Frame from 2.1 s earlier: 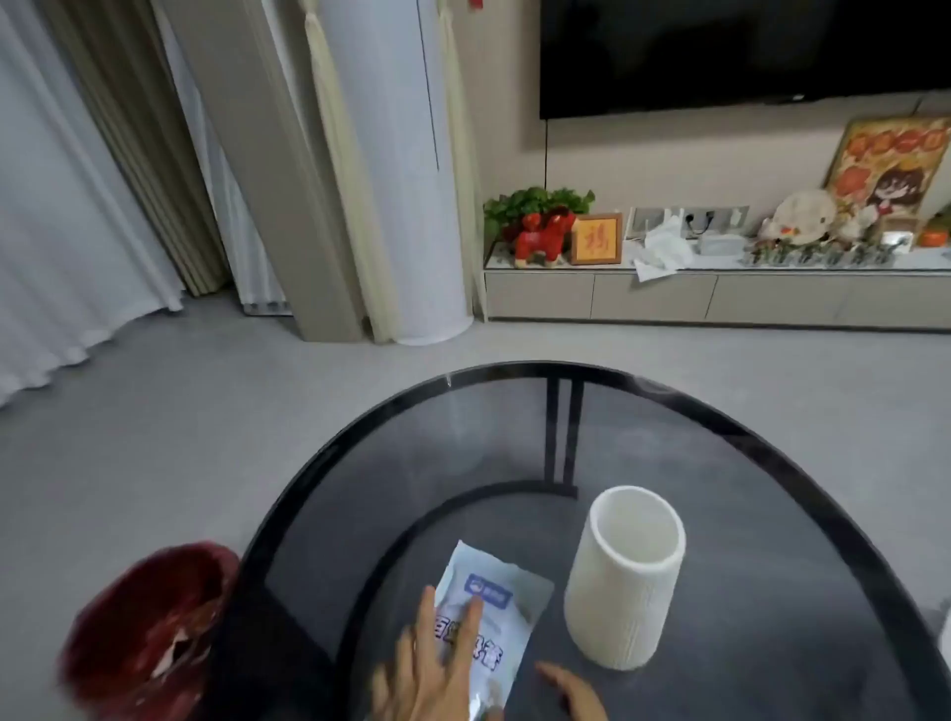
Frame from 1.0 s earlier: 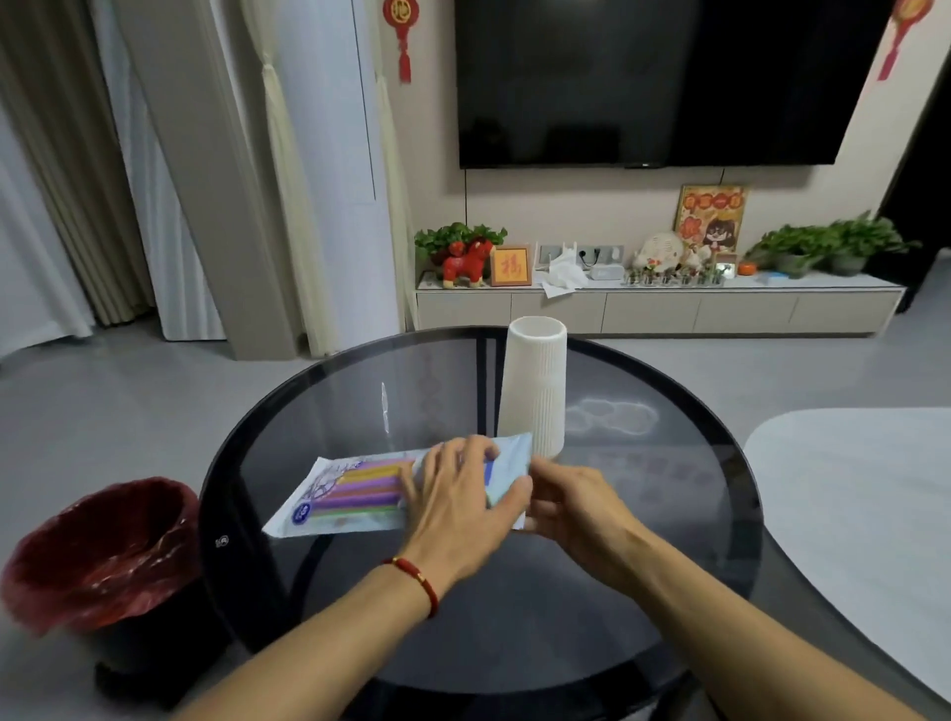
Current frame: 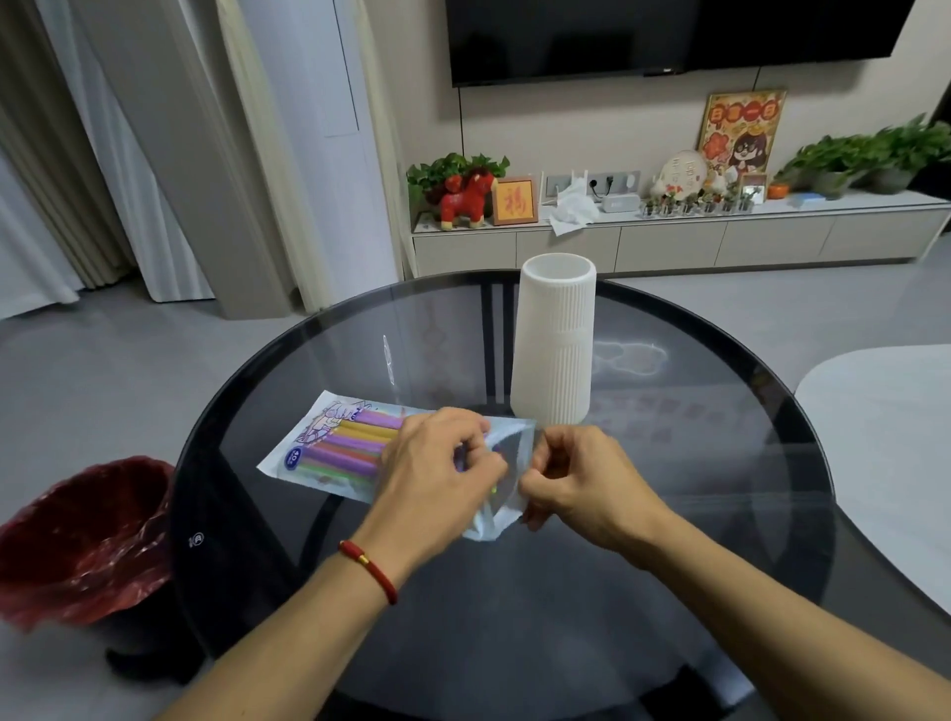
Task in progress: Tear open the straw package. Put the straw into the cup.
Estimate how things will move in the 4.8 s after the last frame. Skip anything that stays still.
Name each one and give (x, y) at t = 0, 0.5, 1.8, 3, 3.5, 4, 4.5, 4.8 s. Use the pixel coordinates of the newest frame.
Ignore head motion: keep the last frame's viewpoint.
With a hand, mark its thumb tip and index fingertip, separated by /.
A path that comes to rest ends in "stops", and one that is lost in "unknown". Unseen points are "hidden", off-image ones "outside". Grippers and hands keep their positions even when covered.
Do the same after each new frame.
plastic straw package: (398, 461) (406, 476) (355, 517) (310, 534) (315, 539) (318, 541) stops
bunch of green, yellow and blue straws: hidden hidden (526, 466) (585, 435) (774, 338) (668, 389) (746, 320) (775, 122)
left hand: (494, 454)/(477, 472) (515, 607)/(539, 431) (508, 541)/(517, 424) (496, 475)/(481, 485) (530, 530)/(521, 489) (527, 528)/(522, 488) (531, 510)/(521, 482) (531, 508)/(519, 482)
right hand: (532, 483)/(545, 487) (547, 487)/(556, 493) (550, 462)/(547, 463) (654, 411)/(630, 414) (689, 341)/(672, 393) (614, 406)/(623, 452) (649, 336)/(633, 373) (663, 154)/(650, 189)

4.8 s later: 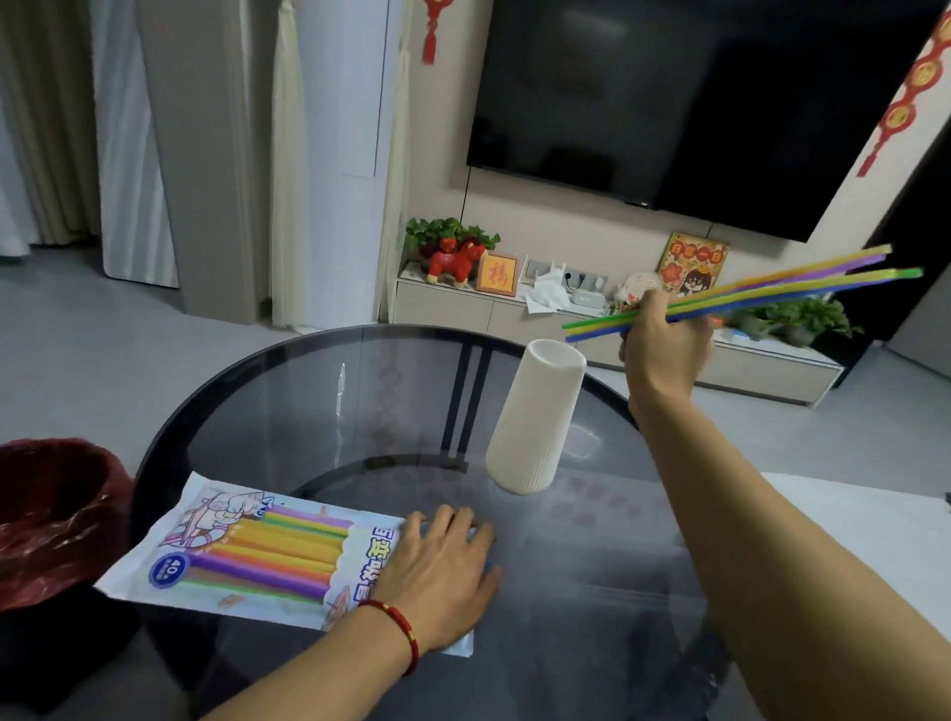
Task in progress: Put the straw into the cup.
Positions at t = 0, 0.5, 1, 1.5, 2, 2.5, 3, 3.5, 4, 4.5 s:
plastic straw package: (290, 565) (294, 564) (298, 559) (316, 544) (315, 546) (291, 552) (262, 554) (264, 567) (255, 575) (252, 568)
bunch of green, yellow and blue straws: (740, 297) (588, 318) (571, 339) stops
bunch of green, purple and yellow straws: hidden hidden hidden (490, 561) (488, 543) (494, 542) (504, 528) (553, 512) (683, 461) (633, 470)
left hand: (497, 559)/(486, 533) (495, 562)/(485, 542) (500, 604)/(491, 501) (471, 611)/(483, 469) (477, 606)/(488, 472) (485, 615)/(479, 494) (472, 548)/(455, 536) (479, 549)/(458, 545) (477, 577)/(470, 555) (472, 579)/(471, 556)
right hand: (656, 291)/(644, 314) (554, 322)/(559, 341) (668, 336)/(659, 320) (487, 572)/(492, 542) (503, 538)/(501, 543) (514, 535)/(516, 538) (610, 504)/(571, 498) (546, 492)/(542, 510) (614, 456)/(601, 483) (586, 484)/(586, 514)

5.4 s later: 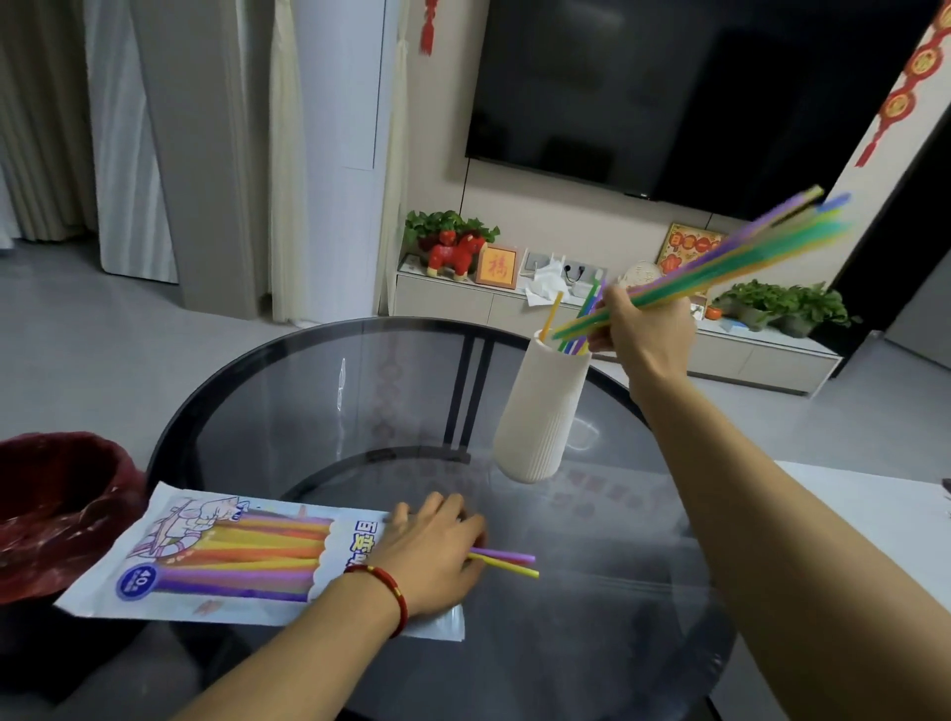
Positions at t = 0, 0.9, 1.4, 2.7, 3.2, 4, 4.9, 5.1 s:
bunch of green, purple and yellow straws: (695, 274) (573, 327) stops
bunch of red, yellow and purple straws: (502, 562) (502, 562) (502, 562) (571, 507) (680, 488) (589, 469) (759, 345) (718, 255)
left hand: (483, 551)/(480, 540) (481, 557)/(478, 543) (437, 663)/(468, 494) (495, 528)/(475, 536) (493, 573)/(487, 521) (495, 583)/(496, 535) stops
right hand: (612, 291)/(613, 307) (593, 277)/(591, 265) (515, 536)/(509, 518) (638, 531)/(578, 517) (627, 473)/(608, 500) (564, 476)/(581, 513) (638, 356)/(612, 382) (628, 274)/(602, 305)

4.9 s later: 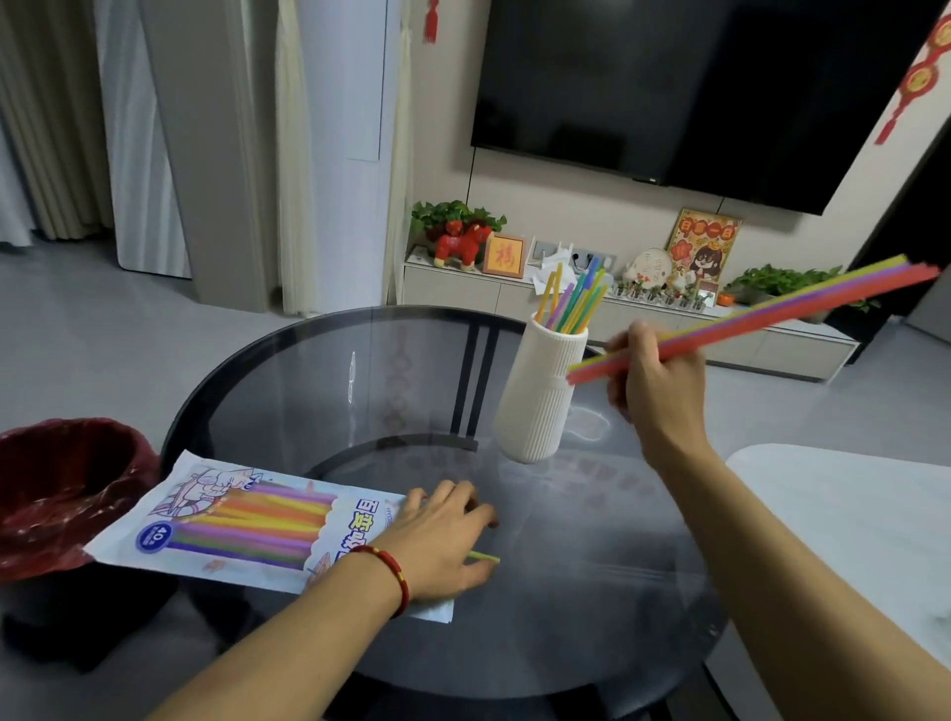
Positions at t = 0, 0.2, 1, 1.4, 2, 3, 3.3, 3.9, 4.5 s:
plastic straw package: (279, 535) (277, 532) (278, 529) (284, 525) (334, 407) (329, 504) (296, 511) (294, 520) (295, 524)
bunch of red, yellow and purple straws: (750, 318) (711, 230) (553, 305) stops
bunch of orange, blue and purple straws: hidden hidden hidden hidden hidden (507, 510) (517, 487) (587, 457) (605, 427)
left hand: (496, 554)/(494, 515) (493, 555)/(493, 512) (497, 587)/(496, 486) (436, 618)/(454, 474) (450, 540)/(505, 452) (458, 566)/(489, 453) (432, 582)/(463, 463) (506, 500)/(495, 508) (487, 522)/(478, 501)
right hand: (634, 333)/(608, 360) (624, 253)/(598, 284) (568, 259)/(569, 249) (537, 459)/(522, 454) (488, 500)/(475, 510) (517, 492)/(515, 502) (588, 469)/(590, 472) (575, 450)/(572, 437) (577, 440)/(586, 475)

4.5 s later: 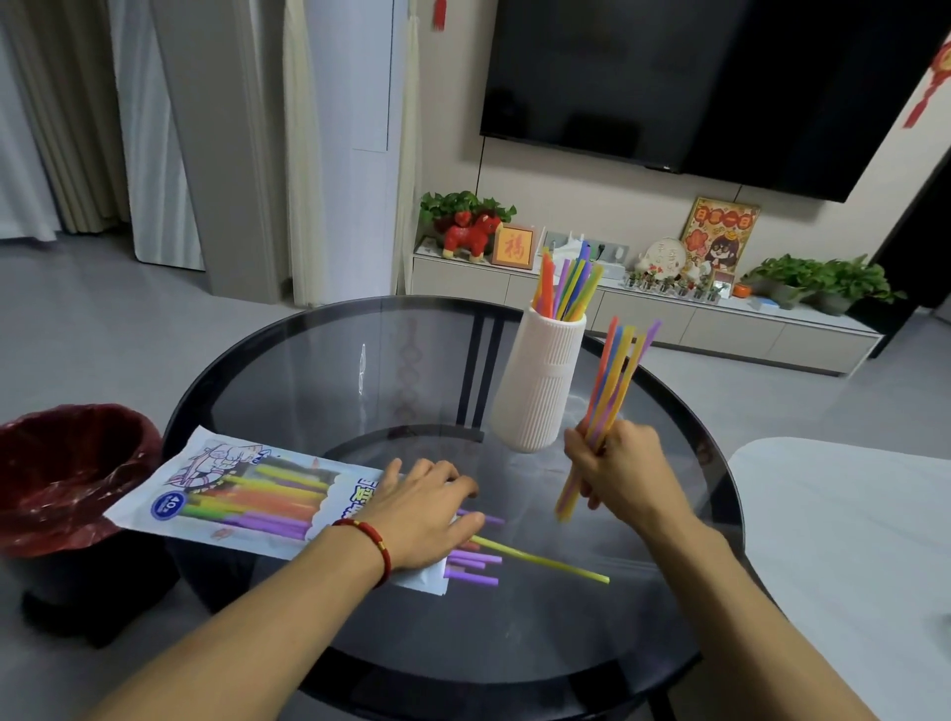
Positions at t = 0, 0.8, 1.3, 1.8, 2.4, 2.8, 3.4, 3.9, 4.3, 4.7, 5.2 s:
plastic straw package: (290, 508) (297, 508) (295, 507) (295, 501) (327, 501) (325, 501) (289, 498) (277, 504) (294, 510) (283, 514) (282, 514)
bunch of orange, blue and purple straws: (602, 416) (624, 236) (564, 294) (572, 294) stops
bunch of yellow, pink and purple straws: hidden hidden hidden (482, 534) (499, 517) (501, 511) (505, 487) (553, 479) (584, 458) (627, 410) (594, 412)
left hand: (480, 509)/(473, 489) (484, 509)/(477, 491) (489, 505)/(479, 482) (442, 605)/(468, 465) (474, 583)/(492, 443) (472, 574)/(486, 445) (447, 576)/(457, 460) (486, 509)/(477, 495) (511, 522)/(496, 503) (500, 543)/(489, 489) (503, 551)/(488, 494)
right hand: (572, 429)/(581, 465) (565, 269)/(568, 298) (553, 263)/(566, 235) (555, 562)/(551, 524) (506, 495)/(506, 492) (503, 500)/(511, 509) (547, 480)/(543, 478) (614, 442)/(599, 451) (520, 455)/(515, 487) (585, 401)/(579, 433) (562, 410)/(571, 443)

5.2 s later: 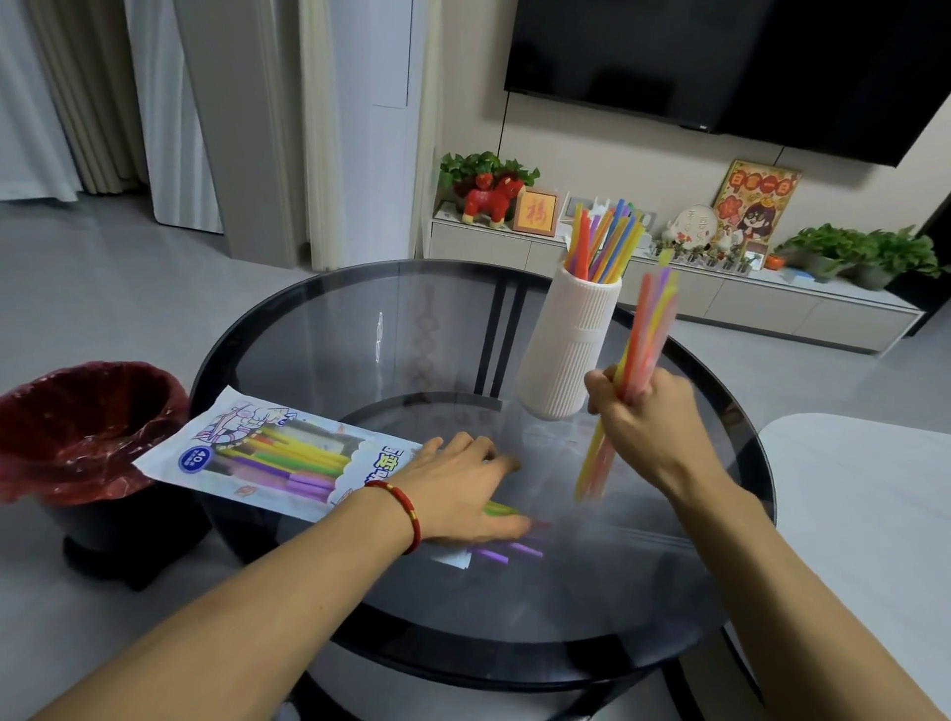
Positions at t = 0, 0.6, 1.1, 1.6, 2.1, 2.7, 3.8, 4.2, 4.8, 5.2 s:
bunch of yellow, pink and purple straws: (629, 379) (645, 400) (735, 338) (709, 152) (643, 181) (580, 258) (596, 251) stops
bunch of purple, green and pink straws: hidden hidden (518, 538) (518, 538) (518, 538) (518, 538) (481, 521) (494, 484) (545, 448) (589, 438)
left hand: (530, 517)/(513, 461) (527, 516)/(515, 460) (528, 486)/(511, 462) (528, 476)/(510, 453) (523, 470)/(508, 449) (517, 446)/(513, 420) (487, 557)/(500, 447) (479, 496)/(485, 466) (501, 466)/(482, 467) (493, 472)/(480, 473)
right hand: (595, 376)/(602, 411) (590, 399)/(589, 425) (660, 330)/(641, 353) (654, 188)/(642, 222) (605, 172)/(684, 115) (582, 216)/(581, 222) (474, 511)/(493, 497) (520, 492)/(543, 492) (591, 429)/(555, 442) (614, 401)/(592, 428)

